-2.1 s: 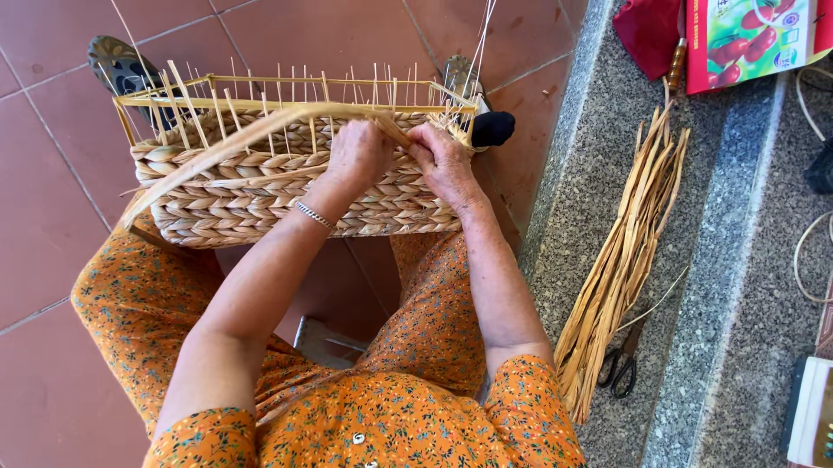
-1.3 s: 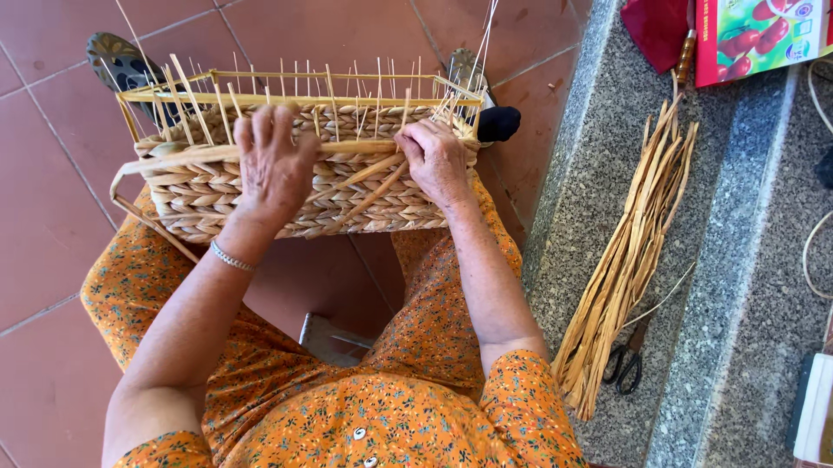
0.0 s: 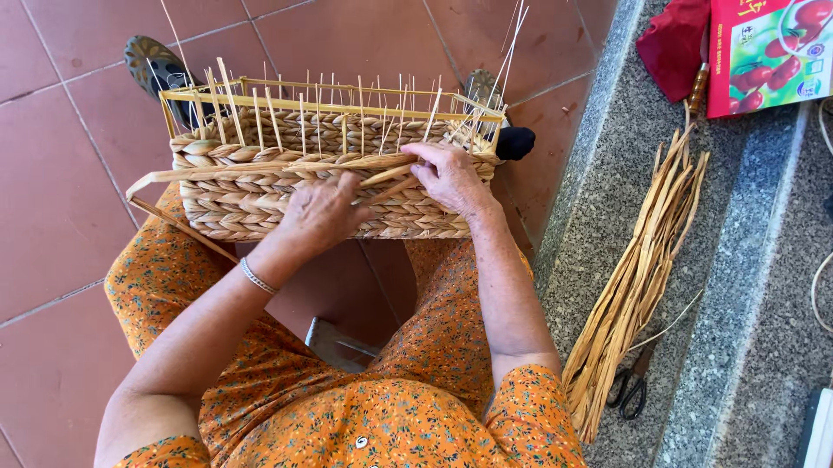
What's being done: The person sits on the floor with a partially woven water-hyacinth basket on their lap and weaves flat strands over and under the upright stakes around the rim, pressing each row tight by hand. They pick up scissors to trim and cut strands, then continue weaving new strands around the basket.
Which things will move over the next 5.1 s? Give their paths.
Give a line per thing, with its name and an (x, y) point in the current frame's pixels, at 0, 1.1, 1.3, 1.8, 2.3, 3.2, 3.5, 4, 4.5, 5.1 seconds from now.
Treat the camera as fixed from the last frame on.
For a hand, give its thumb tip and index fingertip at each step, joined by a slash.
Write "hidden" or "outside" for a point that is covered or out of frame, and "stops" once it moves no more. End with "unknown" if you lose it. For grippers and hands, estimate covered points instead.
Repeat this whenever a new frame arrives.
woven water-hyacinth basket: (332, 175) (358, 160) (360, 164) (359, 162) (359, 156) (357, 143) (367, 145) (369, 145) (359, 149) (358, 142)
long bent water-hyacinth weaving strand: (234, 170) (269, 199) (290, 240) (380, 193) (338, 209) (258, 73) (313, 59) (299, 70) (245, 93) (224, 131)
left hand: (357, 205)/(346, 188) (409, 146)/(412, 147) (421, 181)/(424, 173) (368, 169)/(371, 163) (329, 160)/(311, 177) (377, 115)/(384, 100) (409, 114)/(407, 111) (415, 140)/(413, 137) (320, 115)/(327, 102) (315, 138)/(303, 120)
right hand: (417, 168)/(405, 147) (433, 142)/(432, 134) (424, 146)/(424, 137) (426, 133)/(427, 139) (423, 126)/(427, 126) (412, 134)/(409, 119) (430, 126)/(429, 120) (423, 120)/(422, 111) (403, 122)/(407, 122) (405, 102)/(412, 85)

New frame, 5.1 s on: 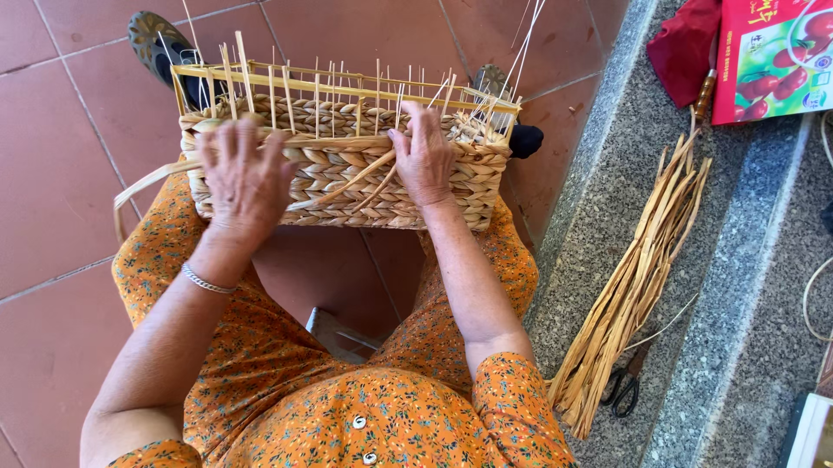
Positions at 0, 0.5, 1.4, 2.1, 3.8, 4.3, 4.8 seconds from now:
woven water-hyacinth basket: (341, 164) (333, 160) (330, 165) (327, 162) hidden hidden (455, 164)
black-handled scissors: (626, 382) (626, 382) (626, 382) (626, 382) (626, 382) (640, 358) (670, 370)
long bent water-hyacinth weaving strand: (189, 165) (220, 149) (226, 217) (189, 227) (390, 130) stops
left hand: (295, 161)/(281, 142) (334, 148)/(332, 144) (352, 144)/(358, 148) (311, 168)/(311, 155) unknown
right hand: (392, 123)/(399, 106) (380, 147)/(369, 128) (372, 135)/(375, 129) (359, 123)/(363, 123) (636, 215)/(646, 207) (691, 381)/(708, 370) (703, 360)/(737, 382)

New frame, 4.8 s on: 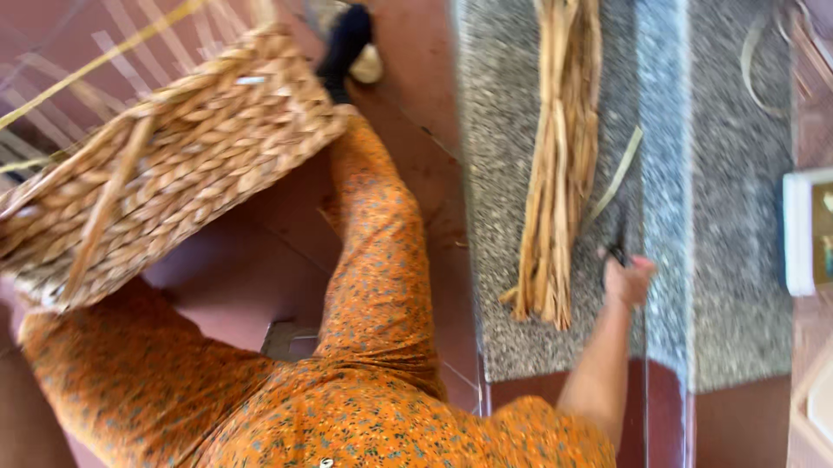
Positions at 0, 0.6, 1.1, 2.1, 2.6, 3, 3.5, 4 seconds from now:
woven water-hyacinth basket: (163, 169) (95, 107) (87, 93) (95, 84) stops
black-handled scissors: (617, 250) (471, 161) (347, 132) (294, 126) (298, 123) (286, 118) (302, 125) (400, 129)
left hand: (29, 214)/(23, 228) outside (141, 78)/(136, 56) (119, 61)/(121, 60) (120, 54)/(121, 57) (128, 56)/(126, 51) (99, 32)/(101, 36) (209, 28)/(206, 11)
right hand: (600, 245)/(644, 254) (404, 183)/(420, 145) (270, 147)/(268, 94) (224, 133)/(206, 75) (249, 124)/(216, 75) (220, 122)/(192, 63) (239, 126)/(220, 73) (336, 128)/(343, 77)

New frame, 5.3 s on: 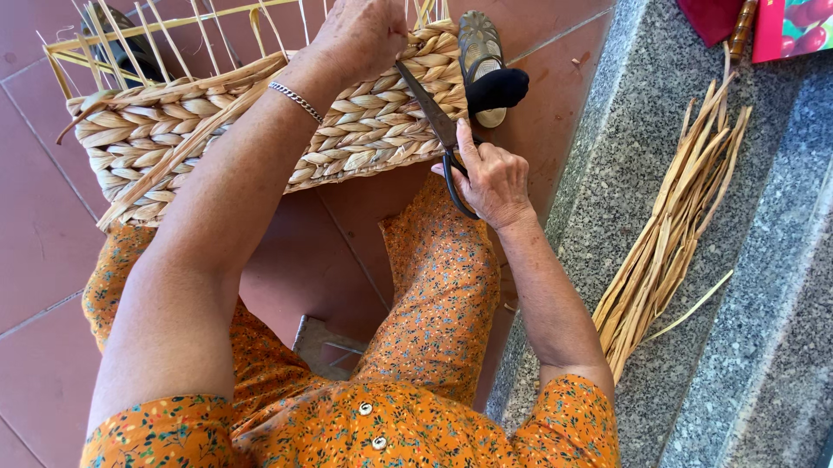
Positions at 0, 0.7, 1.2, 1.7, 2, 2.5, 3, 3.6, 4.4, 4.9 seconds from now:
woven water-hyacinth basket: (271, 110) (274, 104) (274, 102) (275, 100) (272, 96) (274, 93) (284, 91) (252, 109) (226, 103) (237, 105)
black-handled scissors: (444, 134) (442, 127) (443, 121) (446, 118) (448, 115) (439, 107) (506, 160) (340, 178) (227, 133) (196, 128)
left hand: (398, 33)/(401, 40) (404, 48)/(412, 46) (403, 43)/(410, 49) (398, 13)/(399, 14) (404, 13)/(400, 18) (409, 12)/(407, 16) outside (136, 184)/(113, 157) (110, 84)/(113, 89) (102, 85)/(97, 84)
right hand: (434, 167)/(461, 119) (433, 161)/(460, 106) (431, 152)/(458, 98) (440, 152)/(462, 100) (439, 153)/(466, 96) (432, 138)/(454, 82) (485, 182)/(517, 141) (343, 215)/(350, 162) (257, 168)/(230, 115) (222, 165)/(197, 110)

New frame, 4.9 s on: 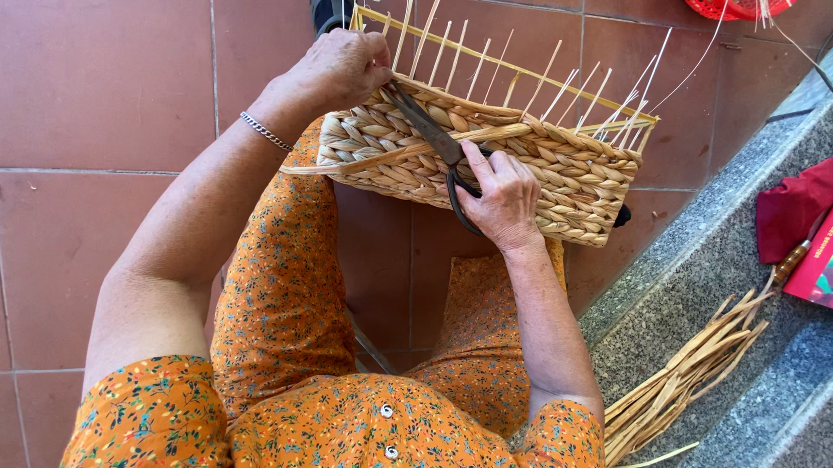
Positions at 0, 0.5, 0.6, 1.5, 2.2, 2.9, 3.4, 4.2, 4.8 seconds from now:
woven water-hyacinth basket: (479, 147) (479, 147) (478, 148) (478, 148) (480, 153) (477, 163) (474, 185) (468, 235) (448, 246)
black-handled scissors: (448, 151) (434, 142) (433, 143) (428, 142) (474, 225) (447, 295) (453, 343) (587, 461) (571, 466)
long bent water-hyacinth weaving strand: (397, 155) (397, 155) (397, 155) (397, 155) (397, 155) (371, 136) (391, 179) stops
left hand: (390, 71)/(382, 65) (392, 73)/(388, 70) (391, 68)/(390, 67) (391, 47)/(386, 48) (346, 56)/(345, 59) (289, 144)/(284, 130) (347, 186)/(326, 163) (361, 213)/(349, 196) (332, 264)/(304, 231)
right hand: (442, 188)/(464, 141) (422, 178)/(448, 126) (422, 180)/(447, 126) (420, 176)/(443, 124) (459, 251)/(493, 212) (441, 317)/(461, 281) (439, 361)/(463, 326) (567, 447)/(594, 453) (586, 389)/(616, 386)

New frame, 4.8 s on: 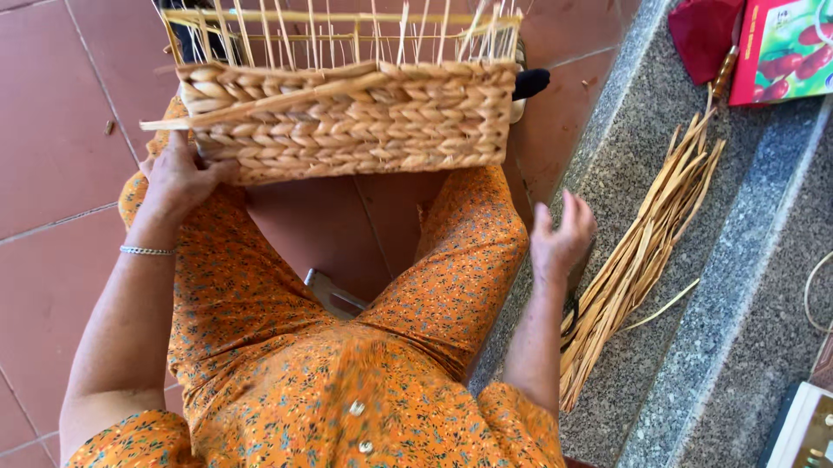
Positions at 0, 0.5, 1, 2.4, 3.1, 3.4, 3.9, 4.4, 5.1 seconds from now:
woven water-hyacinth basket: (345, 104) (342, 119) (338, 102) (323, 103) (338, 114) (352, 119) (346, 111) (346, 111) (347, 92)
long bent water-hyacinth weaving strand: (260, 104) (260, 104) (278, 103) (251, 121) (308, 113) (308, 113) (308, 113) (308, 113) (228, 98)
flat pale water-hyacinth strand: hidden hidden hidden hidden (622, 268) (643, 249) (344, 190) (207, 121) (242, 90)
left hand: (242, 164)/(204, 144) (226, 177)/(186, 136) (274, 128)/(272, 104) (203, 133)/(210, 132) (178, 141)/(199, 153) (267, 167)/(271, 173) (298, 184)/(293, 173) (174, 148)/(186, 162) (337, 65)/(329, 56)
right hand: (542, 208)/(568, 192) (466, 177)/(503, 153) (375, 101)/(364, 77) (364, 125)/(355, 106) (592, 300)/(600, 305) (630, 276)/(633, 274) (386, 197)/(371, 173) (391, 128)/(389, 109) (383, 66)/(388, 44)

